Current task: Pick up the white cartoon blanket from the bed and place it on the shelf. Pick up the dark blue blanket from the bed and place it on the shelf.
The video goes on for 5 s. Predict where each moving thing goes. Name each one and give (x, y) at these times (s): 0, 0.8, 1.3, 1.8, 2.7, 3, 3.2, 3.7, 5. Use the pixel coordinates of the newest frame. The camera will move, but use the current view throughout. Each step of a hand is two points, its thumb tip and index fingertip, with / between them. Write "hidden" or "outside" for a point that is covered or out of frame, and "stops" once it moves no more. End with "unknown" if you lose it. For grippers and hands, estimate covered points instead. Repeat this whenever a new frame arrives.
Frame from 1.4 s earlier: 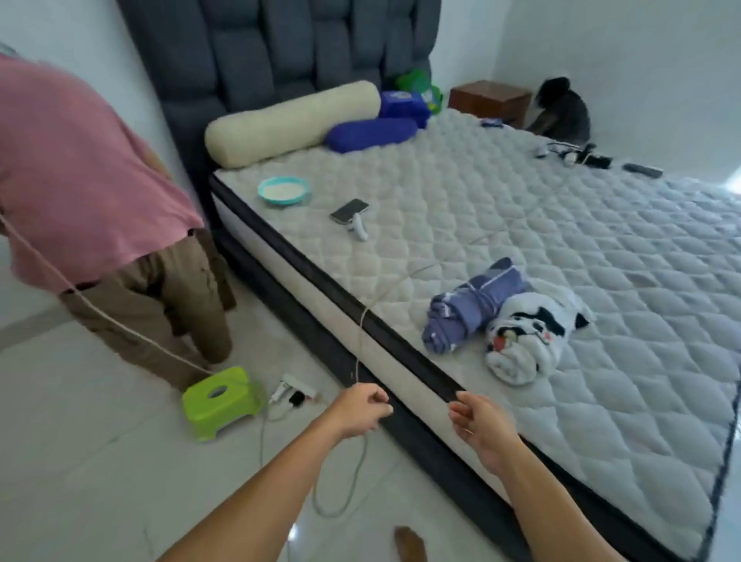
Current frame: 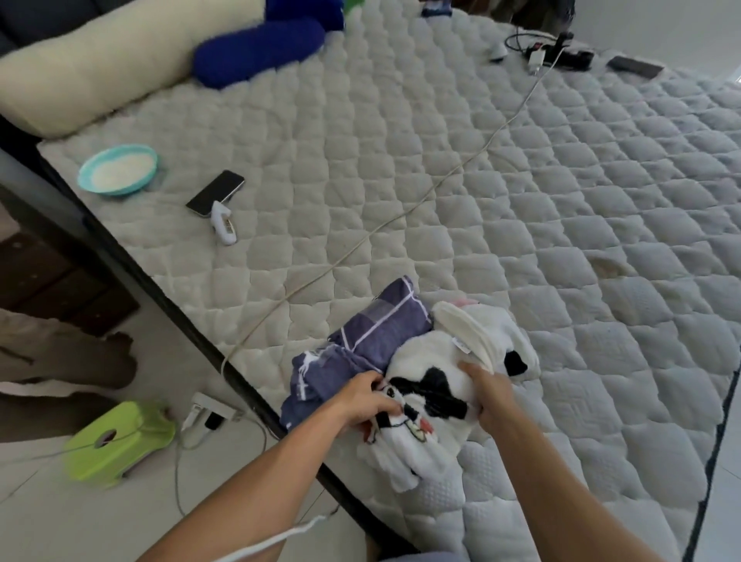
white cartoon blanket: (442, 388) outside hidden hidden hidden hidden hidden hidden hidden
left hand: (403, 408)/(392, 387) outside unknown
right hand: (458, 364)/(469, 367) (8, 558)/(97, 481) unknown

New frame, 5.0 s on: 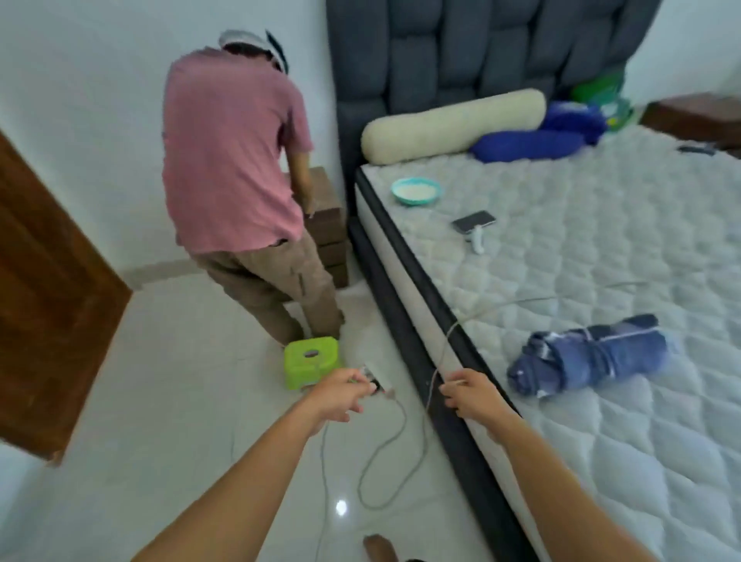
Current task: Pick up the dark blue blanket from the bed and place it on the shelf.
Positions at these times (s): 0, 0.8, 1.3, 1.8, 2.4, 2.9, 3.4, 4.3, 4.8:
dark blue blanket with white stripes: (588, 356) (588, 356) (578, 346) (507, 321) outside outside outside outside outside
left hand: (371, 385)/(366, 388) (542, 346)/(521, 359) (554, 344)/(531, 358) (472, 334)/(466, 351) outside outside outside outside outside
right hand: (440, 392)/(443, 386) (629, 340)/(647, 352) (622, 326)/(634, 341) (538, 283)/(545, 282) (173, 511)/(176, 490) outside outside outside outside

